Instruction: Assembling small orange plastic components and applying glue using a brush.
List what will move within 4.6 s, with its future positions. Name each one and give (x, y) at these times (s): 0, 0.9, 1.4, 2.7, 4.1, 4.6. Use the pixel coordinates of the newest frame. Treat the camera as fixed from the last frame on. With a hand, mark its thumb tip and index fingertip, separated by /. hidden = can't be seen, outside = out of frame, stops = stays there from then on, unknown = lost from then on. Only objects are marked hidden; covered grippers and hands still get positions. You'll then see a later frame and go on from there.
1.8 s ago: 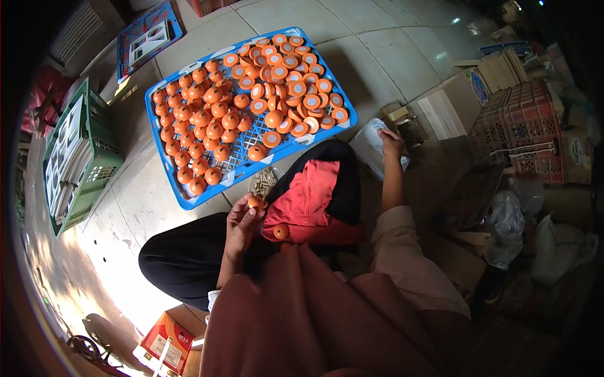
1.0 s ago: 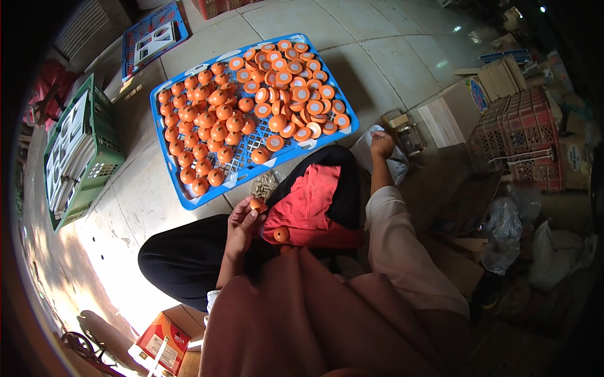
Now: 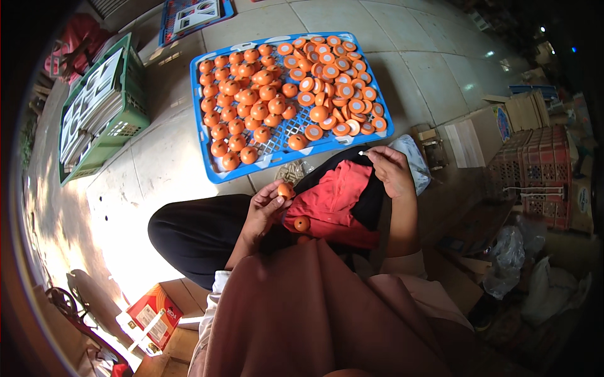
orange dome-shaped toy fruit piece: (285, 190) (280, 190) (280, 190) (282, 192) (289, 189) (309, 188)
small wooden peg: (363, 153) (288, 184) (285, 185) (286, 192) (290, 187) (314, 185)
left hand: (282, 197)/(283, 180) (274, 193)/(280, 179) (272, 192)/(280, 180) (277, 195)/(282, 181) (280, 193)/(287, 177) (306, 193)/(308, 178)
right hand: (372, 154)/(370, 154) (297, 183)/(295, 182) (293, 185)/(296, 182) (293, 192)/(293, 189) (362, 165)/(367, 160) (329, 187)/(328, 180)

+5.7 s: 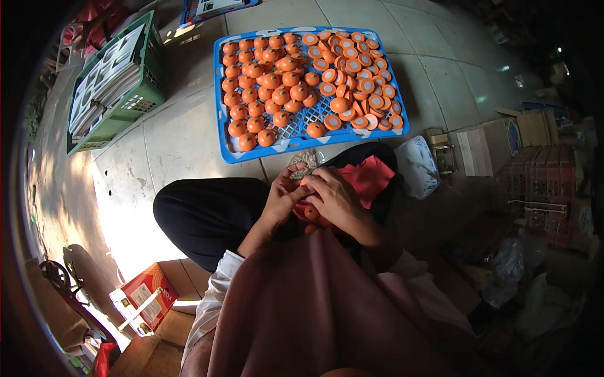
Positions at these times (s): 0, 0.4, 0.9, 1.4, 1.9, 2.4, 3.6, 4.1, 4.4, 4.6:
orange dome-shaped toy fruit piece: (305, 183) (297, 121) stops
orange dome-shaped toy fruit piece: (311, 213) (311, 213) (311, 213) (293, 190) (284, 185) hidden (280, 184) stops
left hand: (311, 183)/(308, 165) (289, 173)/(291, 165) (308, 203)/(311, 194) (304, 199)/(298, 185) (280, 171)/(288, 176) (311, 226)/(313, 218) (289, 180)/(290, 180) stops
right hand: (313, 198)/(311, 178) (301, 129)/(306, 115) (309, 122)/(318, 107) (313, 172)/(311, 172) (308, 169)/(309, 167) (343, 165)/(343, 162) (416, 143)/(417, 142) (415, 145)/(415, 145) stops

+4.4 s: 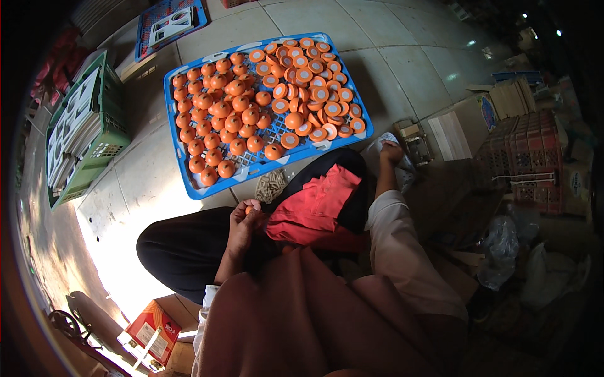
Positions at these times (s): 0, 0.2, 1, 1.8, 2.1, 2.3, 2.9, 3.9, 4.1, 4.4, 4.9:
orange dome-shaped toy fruit piece: (249, 210) (250, 209) (258, 202) (260, 203) stops
small wooden peg: hidden hidden hidden hidden hidden hidden (303, 183) (267, 198) (265, 200) (264, 202) (265, 206)
left hand: (258, 204)/(259, 204) (258, 204)/(260, 203) (257, 207)/(261, 193) stops
right hand: (385, 140)/(384, 140) (383, 141)/(384, 143) (391, 142)/(393, 143) (385, 143)/(389, 146) (382, 144)/(385, 145) (385, 142)/(388, 144) (314, 178)/(311, 176) (273, 194)/(273, 192) (271, 197)/(273, 196) (270, 198)/(272, 196) (274, 201)/(270, 198)

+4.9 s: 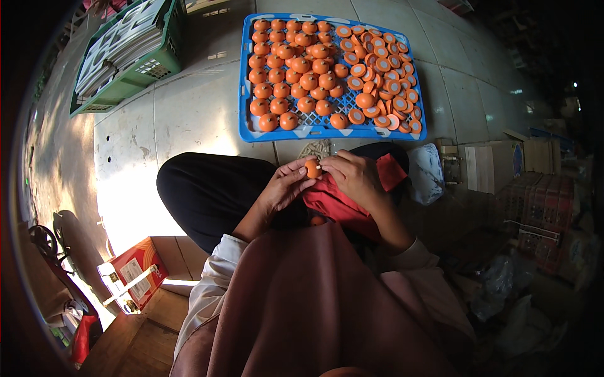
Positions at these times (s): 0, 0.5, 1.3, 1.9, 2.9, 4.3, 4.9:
orange dome-shaped toy fruit piece: (312, 169) (311, 170) (312, 169) (311, 174) (314, 174) (332, 178) (326, 182)
red cloth: (342, 201) (342, 201) (342, 201) (342, 201) (353, 192) (342, 200) (339, 202)
small wooden peg: (319, 168) (318, 171) (318, 167) hidden (315, 172) (337, 176) (332, 180)
left hand: (303, 167)/(315, 158) (305, 172)/(312, 159) (303, 170)/(312, 156) (303, 172)/(316, 162) (305, 174)/(319, 158) (327, 178)/(338, 166) (320, 169)/(330, 172)
right hand: (329, 166)/(327, 162) (326, 170)/(327, 168) (328, 168)/(327, 164) (326, 170)/(324, 168) (399, 170)/(402, 168) (354, 178)/(352, 172) (353, 181)/(348, 176)

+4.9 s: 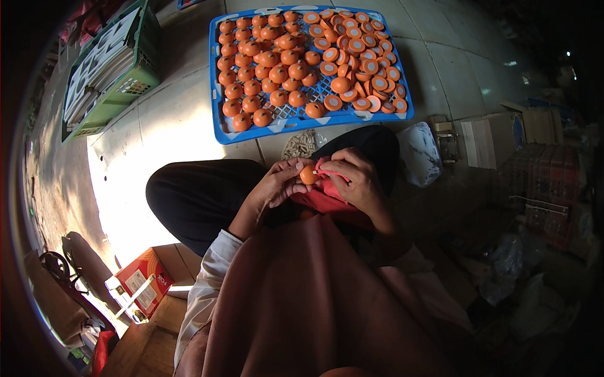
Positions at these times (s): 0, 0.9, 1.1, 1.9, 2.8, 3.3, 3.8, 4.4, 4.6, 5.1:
orange dome-shaped toy fruit piece: (309, 174) (303, 183) (303, 181) (301, 163) (303, 169) (299, 174) (290, 118) (288, 112) stops
orange dome-shaped toy fruit piece: (307, 214) (307, 214) (307, 214) (307, 214) (307, 214) (307, 214) (307, 214) (294, 191) (291, 185) (279, 163)
red cloth: (328, 193) (327, 196) (325, 194) (316, 189) (315, 190) (332, 186) (328, 176) stops
small wooden peg: (314, 172) hidden hidden (309, 161) (309, 167) (301, 171) (295, 115) hidden hidden hidden
left hand: (300, 162)/(312, 164) (306, 164)/(312, 181) (303, 163)/(310, 176) (300, 175)/(300, 151) (299, 177)/(305, 156) (288, 167)/(310, 165) (302, 190)/(306, 185) (316, 219)/(318, 213) (313, 212)/(317, 206) (276, 162)/(285, 150)
right hand: (334, 171)/(327, 166) (327, 179)/(319, 176) (323, 176)/(319, 172) (320, 171)/(323, 164) (324, 168)/(324, 162) (347, 167)/(351, 142) (289, 127)/(293, 111) (287, 119)/(296, 102) (292, 117)/(298, 102) (312, 166)/(313, 159)

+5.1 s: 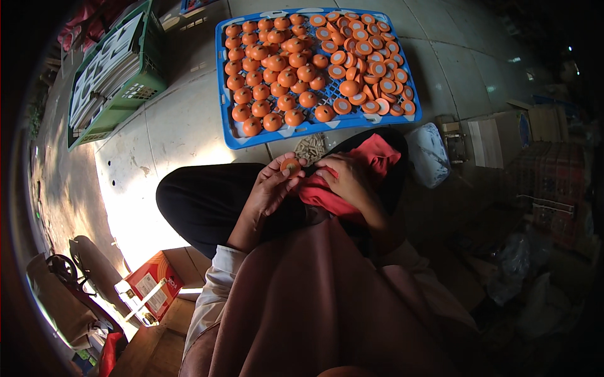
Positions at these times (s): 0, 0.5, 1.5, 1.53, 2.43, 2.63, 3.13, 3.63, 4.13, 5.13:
orange dome-shaped toy fruit piece: (290, 167) (284, 170) (290, 176) (290, 177) (295, 178) (290, 171) (285, 174) (283, 174) (284, 174) (284, 162)
small wooden peg: hidden hidden hidden hidden (303, 171) (341, 153) (434, 153) (428, 150) (428, 150) hidden
left hand: (287, 166)/(295, 154) (281, 161)/(287, 159) (302, 171)/(304, 171) (300, 170)/(304, 172) (296, 170)/(303, 179) (298, 172)/(299, 165) (281, 162)/(289, 164) (277, 163)/(282, 156) (276, 158)/(287, 160) (273, 158)/(281, 150)
right hand: (322, 169)/(323, 163) (318, 143)/(317, 145) (307, 168)/(306, 165) (307, 167)/(306, 164) (311, 171)/(311, 168) (353, 158)/(355, 155) (432, 152)/(434, 151) (426, 151)/(427, 151) (428, 151)/(427, 151) (423, 150)/(421, 150)

